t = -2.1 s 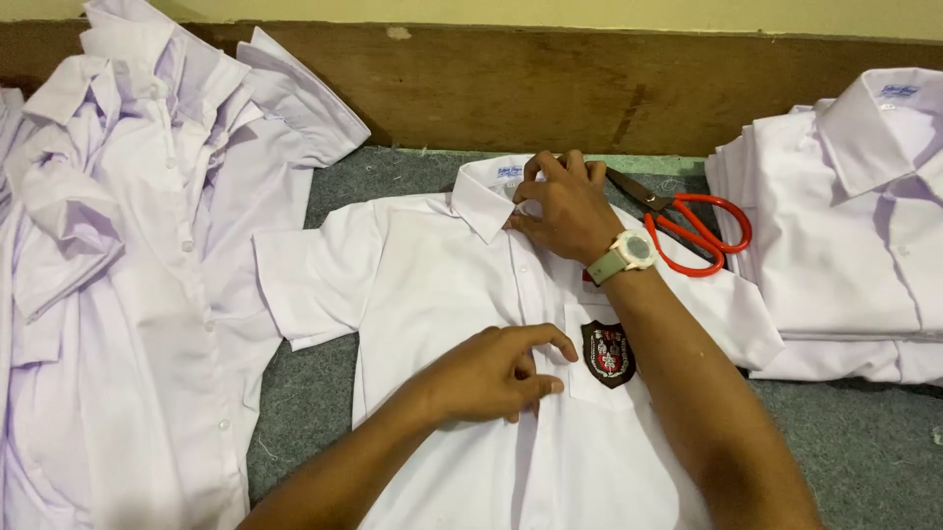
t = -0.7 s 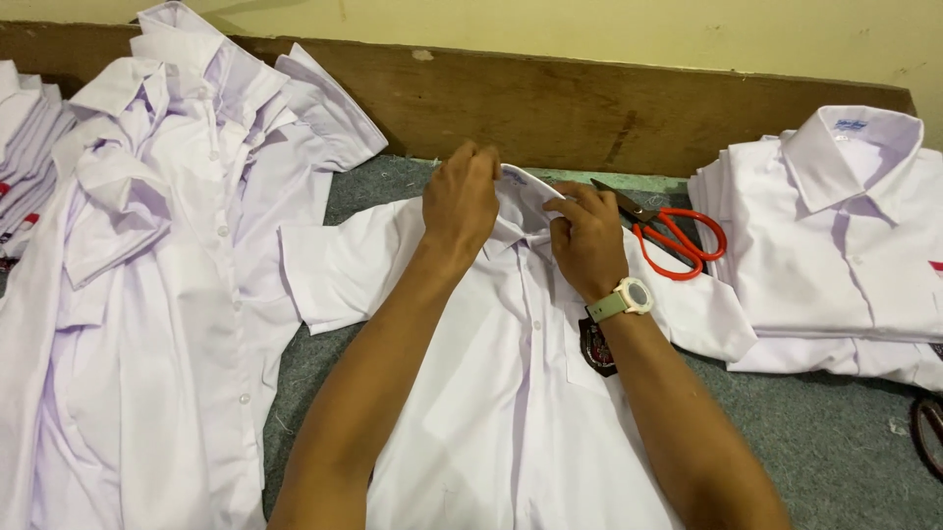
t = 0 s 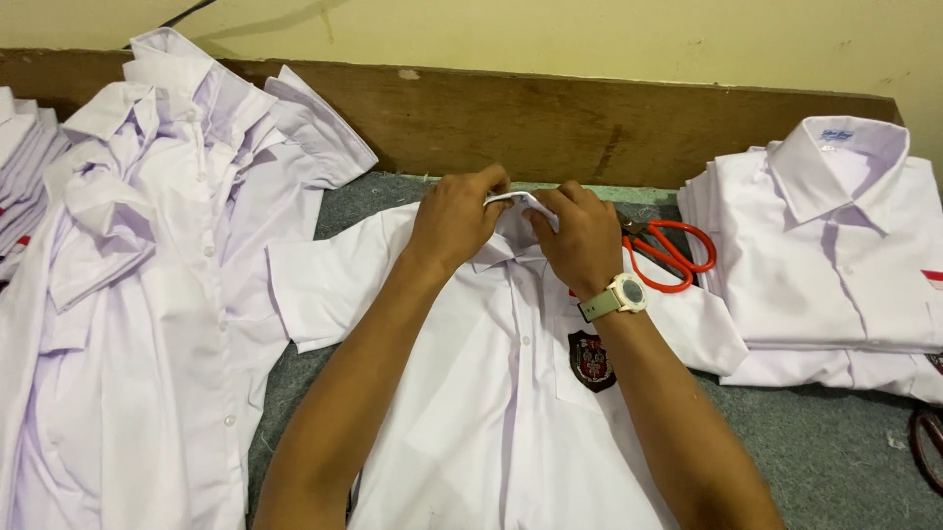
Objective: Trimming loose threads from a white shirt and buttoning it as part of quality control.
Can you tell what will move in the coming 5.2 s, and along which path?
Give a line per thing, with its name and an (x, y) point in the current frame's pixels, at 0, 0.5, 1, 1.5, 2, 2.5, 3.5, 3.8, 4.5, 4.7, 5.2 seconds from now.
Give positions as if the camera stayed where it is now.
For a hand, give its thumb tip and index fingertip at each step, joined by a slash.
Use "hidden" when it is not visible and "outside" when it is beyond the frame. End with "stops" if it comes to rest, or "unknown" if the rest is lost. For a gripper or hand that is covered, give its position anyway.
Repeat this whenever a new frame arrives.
left hand: (500, 205)/(505, 195) (462, 210)/(475, 208) (498, 245)/(501, 231) (500, 227)/(496, 230) (481, 224)/(477, 223) (491, 233)/(478, 224) (490, 219)/(506, 181) (500, 217)/(514, 205) (463, 217)/(478, 206) (471, 221)/(474, 208) (433, 214)/(436, 217)
right hand: (538, 216)/(538, 201) (564, 207)/(566, 203) (567, 207)/(566, 196) (530, 230)/(521, 211) (530, 241)/(527, 241) (527, 251)/(522, 253) (553, 213)/(549, 185) (553, 214)/(550, 196) (577, 220)/(577, 207) (575, 226)/(572, 213) (584, 229)/(580, 224)

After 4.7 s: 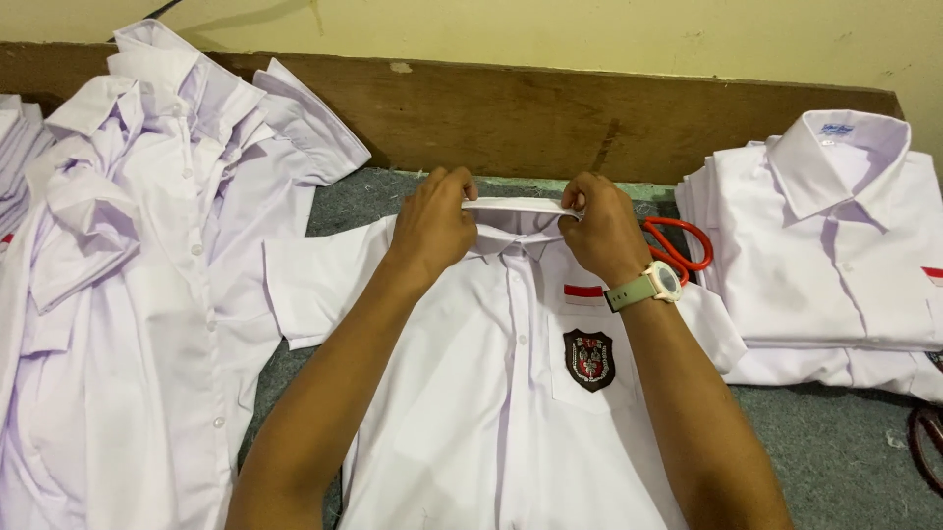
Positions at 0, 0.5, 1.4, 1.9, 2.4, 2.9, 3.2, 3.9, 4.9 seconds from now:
white short-sleeved shirt with crest: (517, 386) (516, 387) (489, 373) (503, 371) (502, 369) (502, 371) (502, 370) (508, 369) (510, 354)
bright red-handled scissors: (660, 240) (660, 240) (660, 240) (640, 229) (627, 222) (636, 211) (691, 127) (741, 156) (594, 280)
left hand: (466, 217)/(469, 204) (427, 210)/(430, 213) (386, 175)/(384, 177) (403, 176)/(392, 178) (412, 201)/(401, 206) (408, 205)/(400, 209) (411, 203)/(401, 201) (378, 167)/(367, 168) (420, 310)/(419, 296)
right hand: (571, 222)/(569, 209) (580, 226)/(577, 221) (599, 211)/(609, 233) (665, 176)/(681, 175) (630, 233)/(638, 224) (632, 233)/(658, 221) (667, 159)/(701, 113) (739, 174)/(767, 147) (578, 289)/(591, 261)

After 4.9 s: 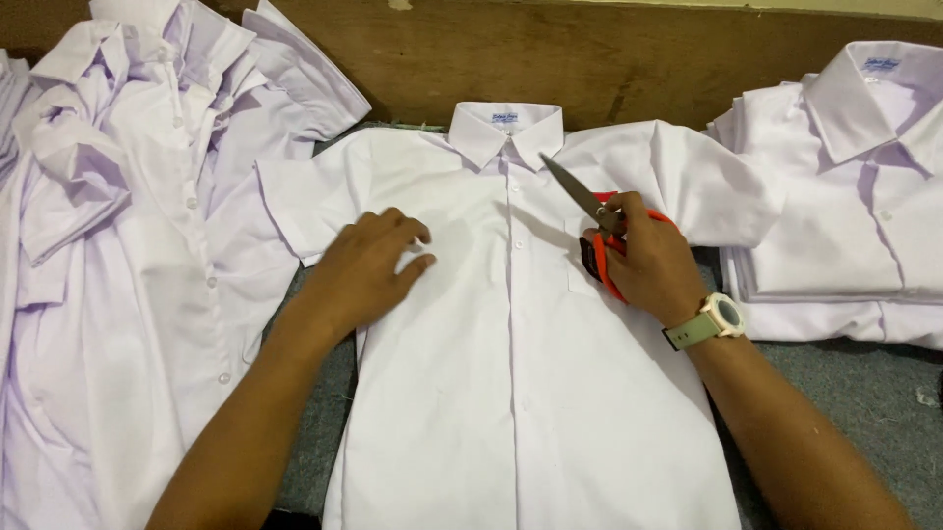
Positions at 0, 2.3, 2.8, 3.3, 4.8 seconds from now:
white short-sleeved shirt with crest: (519, 306) (532, 296) (523, 298) (530, 299) (488, 314)
bright red-handled scissors: (610, 224) (354, 116) (349, 123) (350, 123) (432, 458)
right hand: (590, 240)/(605, 210) (364, 130)/(363, 107) (364, 123)/(360, 111) (349, 115)/(360, 110) (420, 437)/(413, 519)

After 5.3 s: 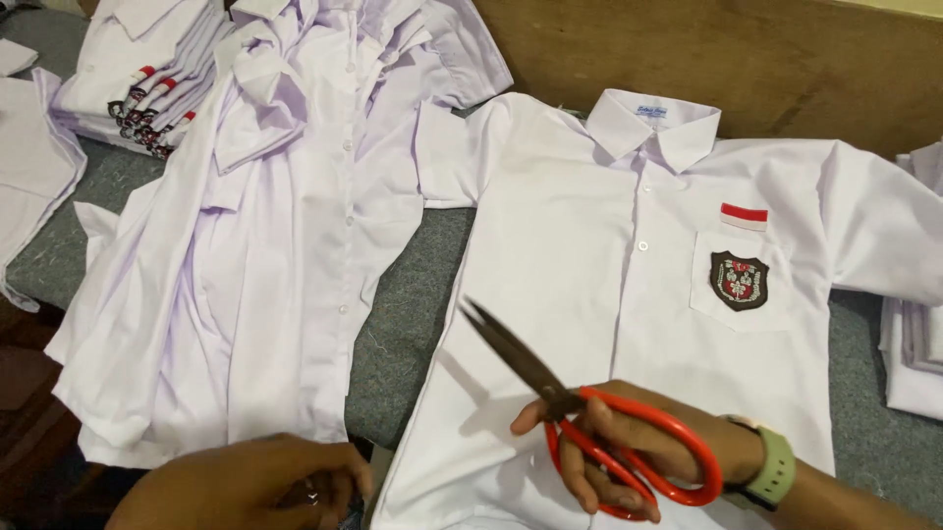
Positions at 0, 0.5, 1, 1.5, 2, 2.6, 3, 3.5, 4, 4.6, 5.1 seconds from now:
white short-sleeved shirt with crest: (634, 302) (637, 311) (640, 319) (645, 327) (627, 314) stops
bright red-handled scissors: (578, 412) (735, 314) (734, 306) (738, 307) (738, 304) (736, 305) (734, 303) (917, 455) outside outside outside
right hand: (589, 398)/(514, 430) (724, 354)/(726, 299) (738, 341)/(742, 281) (734, 336)/(742, 279) (731, 334)/(739, 282) (733, 343)/(740, 276) (733, 337)/(741, 273) (921, 492)/(932, 418) outside (682, 450)/(678, 446) (671, 444)/(677, 443)

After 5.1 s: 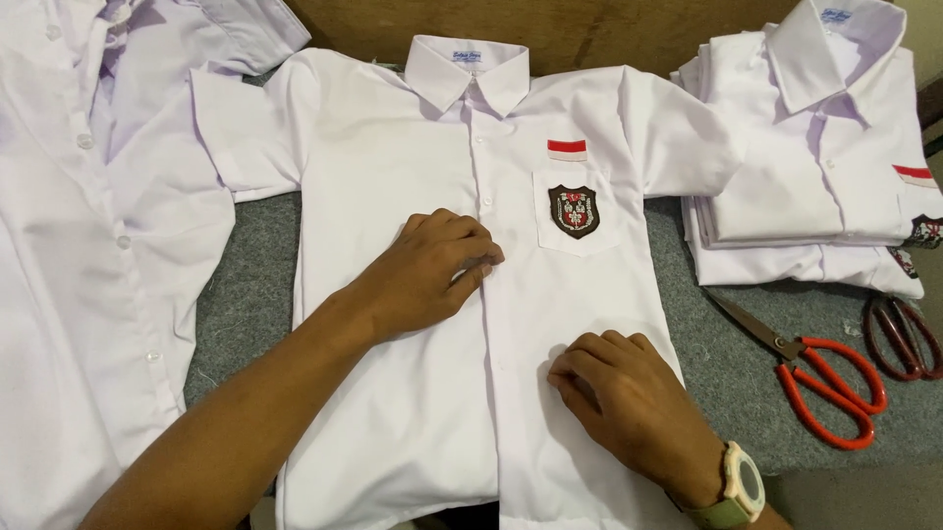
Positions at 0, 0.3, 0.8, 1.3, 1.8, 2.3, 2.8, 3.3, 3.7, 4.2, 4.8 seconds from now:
left hand: (485, 268)/(499, 267) (483, 270)/(499, 267) (483, 269)/(500, 267) (458, 245)/(462, 237) (477, 280)/(488, 285) (494, 283)/(496, 267) (494, 271)/(495, 264) (492, 271)/(496, 260) (493, 268)/(498, 259) (499, 264)/(499, 263) (501, 265)/(502, 263)
right hand: (554, 382)/(559, 379) (538, 392)/(535, 389) (570, 450)/(579, 449) (778, 481)/(773, 454) (494, 256)/(522, 276) (521, 275)/(524, 290) (511, 272)/(514, 270) (516, 274)/(510, 275) (515, 270)/(508, 280) stops

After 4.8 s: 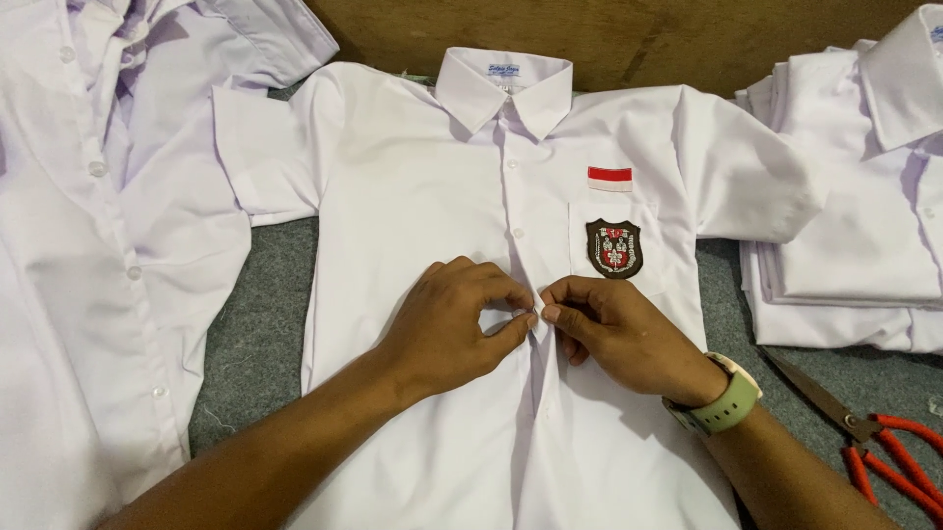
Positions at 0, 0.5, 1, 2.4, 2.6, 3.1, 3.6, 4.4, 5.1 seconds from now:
left hand: (526, 316)/(528, 312) (524, 311)/(532, 306) (520, 310)/(519, 282) (508, 313)/(508, 276) (510, 313)/(506, 275) (520, 315)/(514, 280) (515, 314)/(513, 280) (522, 313)/(530, 305) (515, 314)/(527, 301)
right hand: (548, 310)/(538, 325) (548, 320)/(525, 306) (538, 330)/(541, 308) (539, 325)/(536, 313) (534, 329)/(536, 318) (539, 318)/(539, 323) (544, 315)/(535, 319) (536, 311)/(533, 322) (537, 311)/(531, 321)

